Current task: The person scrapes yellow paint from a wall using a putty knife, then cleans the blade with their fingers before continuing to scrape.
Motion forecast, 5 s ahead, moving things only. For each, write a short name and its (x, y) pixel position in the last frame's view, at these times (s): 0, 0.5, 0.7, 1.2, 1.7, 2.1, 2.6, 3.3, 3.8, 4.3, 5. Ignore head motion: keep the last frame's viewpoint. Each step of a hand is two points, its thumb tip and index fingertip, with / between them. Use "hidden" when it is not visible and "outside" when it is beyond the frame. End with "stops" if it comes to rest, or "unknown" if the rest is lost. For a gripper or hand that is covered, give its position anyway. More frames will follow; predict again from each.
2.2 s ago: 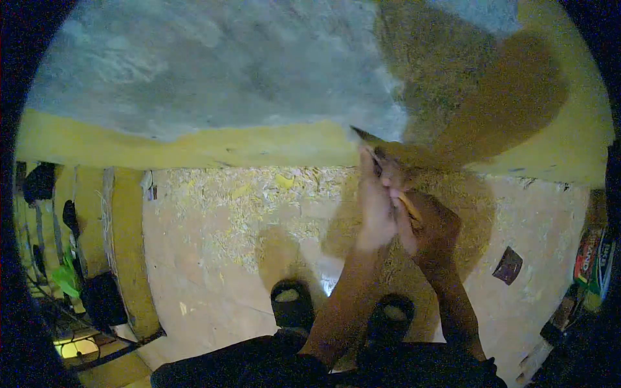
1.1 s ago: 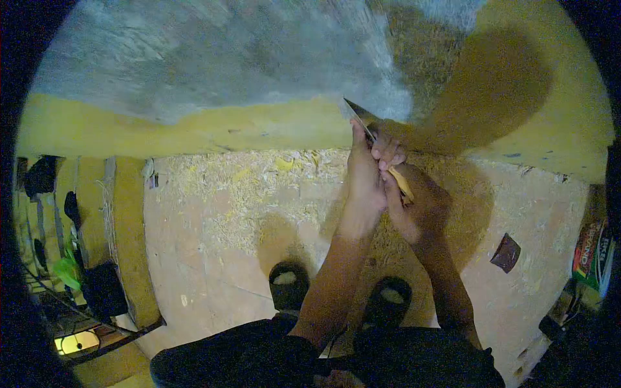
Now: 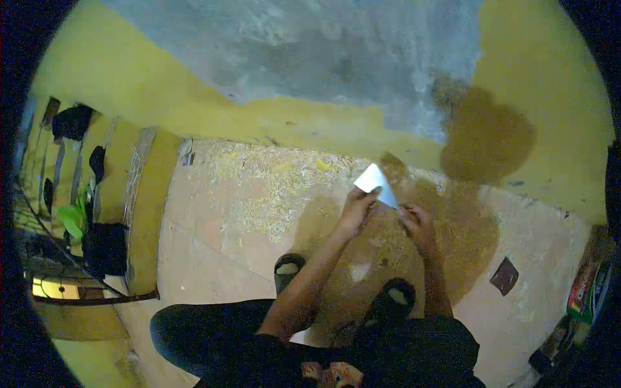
putty knife with wooden handle: (385, 195) (391, 173) (385, 171) (363, 181) (331, 197) (349, 200) (343, 200) (344, 203) (341, 208) (342, 214) (366, 199)
left hand: (375, 185)/(377, 184) (343, 133)/(343, 137) (320, 119)/(314, 126) (267, 138)/(260, 144) (326, 202)/(308, 161) (316, 159)/(318, 151) (325, 175)/(320, 154) (335, 183)/(321, 151) (314, 155)/(312, 154) (316, 176)/(310, 170) (295, 176)/(334, 176)
right hand: (400, 211)/(399, 209) (410, 202)/(405, 198) (404, 199)/(400, 196) (379, 211)/(378, 203) (355, 230)/(355, 218) (371, 226)/(363, 217) (362, 225)/(355, 219) (361, 225)/(356, 219) (365, 228)/(358, 221) (363, 234)/(358, 229) (372, 236)/(380, 211)

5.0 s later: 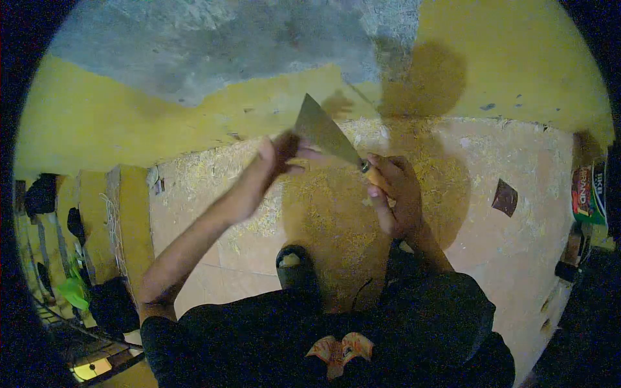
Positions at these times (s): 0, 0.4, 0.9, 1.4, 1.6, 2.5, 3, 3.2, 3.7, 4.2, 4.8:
putty knife with wooden handle: (349, 152) (326, 162) (328, 151) (342, 149) (342, 150) (340, 150) (330, 179) (327, 193) (310, 197) (335, 157) (336, 163)
left hand: (269, 145)/(309, 140) (330, 165)/(331, 160) (241, 100)/(249, 101) (322, 164)/(311, 153) (321, 160)/(308, 154) (263, 115)/(261, 121) (325, 189)/(327, 164) (316, 190)/(314, 173) (282, 183)/(283, 175) (326, 178)/(283, 84) (338, 163)/(262, 72)
right hand: (368, 189)/(369, 160) (350, 197)/(359, 172) (352, 191)/(362, 165) (355, 189)/(367, 166) (354, 194)/(366, 170) (355, 193)/(366, 169) (348, 205)/(354, 182) (346, 211)/(349, 189) (347, 218)/(346, 193) (353, 198)/(362, 173) (350, 206)/(359, 180)

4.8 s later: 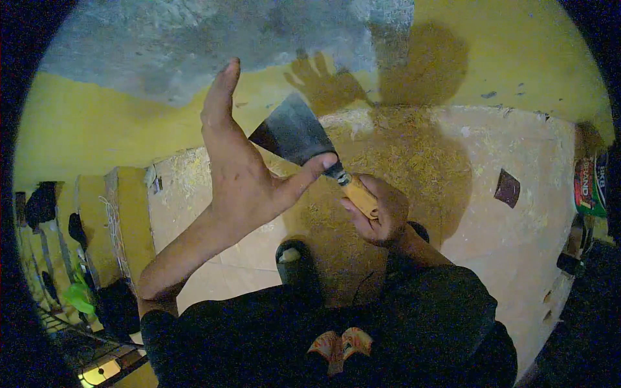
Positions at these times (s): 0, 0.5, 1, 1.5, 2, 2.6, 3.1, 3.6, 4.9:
putty knife with wooden handle: (325, 161) (326, 166) (325, 170) (387, 144) (388, 141) (398, 85) (372, 74) (369, 88) (347, 57)
left hand: (326, 161)/(237, 71) (303, 135)/(216, 64) (274, 114)/(191, 59) (120, 111)/(271, 93) (150, 140)/(216, 147) (231, 98)/(231, 116) (253, 107)/(256, 112) (310, 124)/(312, 100) (271, 117)/(280, 109)
right hand: (344, 204)/(353, 177) (343, 208)/(351, 178) (345, 210)/(349, 182) (367, 192)/(383, 167) (377, 189)/(392, 161) (414, 107)/(419, 94) (389, 95)/(390, 82) (389, 110)/(393, 95) (368, 67)/(374, 58)

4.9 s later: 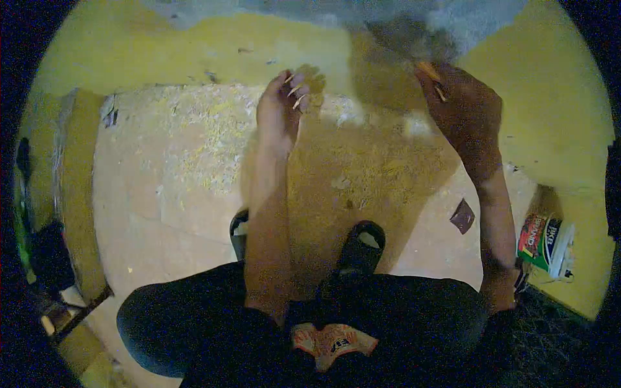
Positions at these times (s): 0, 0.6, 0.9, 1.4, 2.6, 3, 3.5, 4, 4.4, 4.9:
putty knife with wooden handle: (408, 54) (372, 43) (407, 45) (413, 59) (404, 58) (409, 60) (400, 63) (396, 59) (394, 60) (390, 69)
left hand: (285, 74)/(295, 70) (375, 44)/(389, 29) (408, 47)/(415, 41) (404, 53)/(418, 58) (393, 53)/(411, 60) (396, 55)/(412, 61) (390, 55)/(407, 61) (386, 53)/(402, 59) (381, 49)/(401, 57) (381, 57)/(396, 63)
right hand: (424, 74)/(431, 69) (392, 60)/(387, 25) (428, 74)/(431, 60) (425, 76)/(436, 66) (428, 81)/(439, 78) (432, 87)/(441, 79) (425, 88)/(436, 76) (420, 86)/(432, 73) (424, 85)/(433, 80) (409, 97)/(421, 83)

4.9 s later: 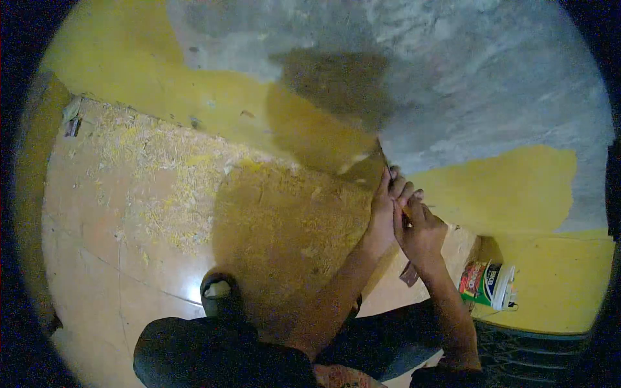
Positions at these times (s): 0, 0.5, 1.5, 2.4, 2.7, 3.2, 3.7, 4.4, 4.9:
putty knife with wooden handle: (392, 178) (393, 179) (409, 175) (400, 176) (392, 179) (361, 163) (401, 171) (370, 176) (391, 160)
left hand: (386, 166)/(398, 174) (386, 166)/(399, 176) (396, 163)/(412, 173) (390, 166)/(405, 176) (385, 169)/(398, 177) (358, 157)/(376, 161) (382, 181)/(404, 175) (369, 187)/(389, 184) (371, 184)/(389, 184)
right hand: (402, 205)/(414, 196) (406, 205)/(415, 194) (417, 199)/(428, 191) (410, 204)/(422, 192) (404, 205)/(414, 194) (387, 190)/(394, 179) (417, 194)/(425, 186) (396, 193)/(397, 190) (404, 181)/(409, 174)

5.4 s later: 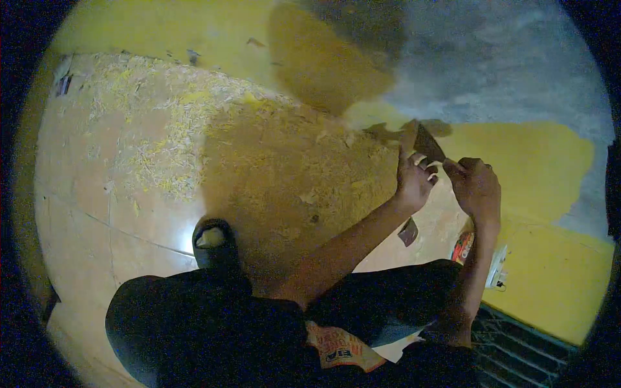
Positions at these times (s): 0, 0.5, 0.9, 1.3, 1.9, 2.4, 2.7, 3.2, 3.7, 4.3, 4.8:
putty knife with wooden handle: (438, 155) (410, 172) (329, 152) (319, 130) (292, 142) (400, 155) (428, 159) (445, 133) (434, 120) (427, 113) (423, 116)
left hand: (400, 149)/(421, 154) (416, 174)/(404, 187) (467, 138)/(447, 129) (492, 166)/(477, 155) (482, 146)/(468, 146) (469, 121)/(466, 127) (403, 101)/(406, 112) (387, 97)/(387, 103) (428, 114)/(408, 97) (438, 122)/(406, 95) (431, 116)/(417, 98)
right hand: (448, 165)/(460, 170) (407, 175)/(416, 172) (325, 172)/(327, 168) (317, 153)/(320, 148) (306, 159)/(307, 154) (414, 161)/(445, 119) (439, 183)/(444, 166) (463, 160)/(467, 152) (447, 143)/(453, 137) (441, 148)/(441, 130) (436, 137)/(439, 134)

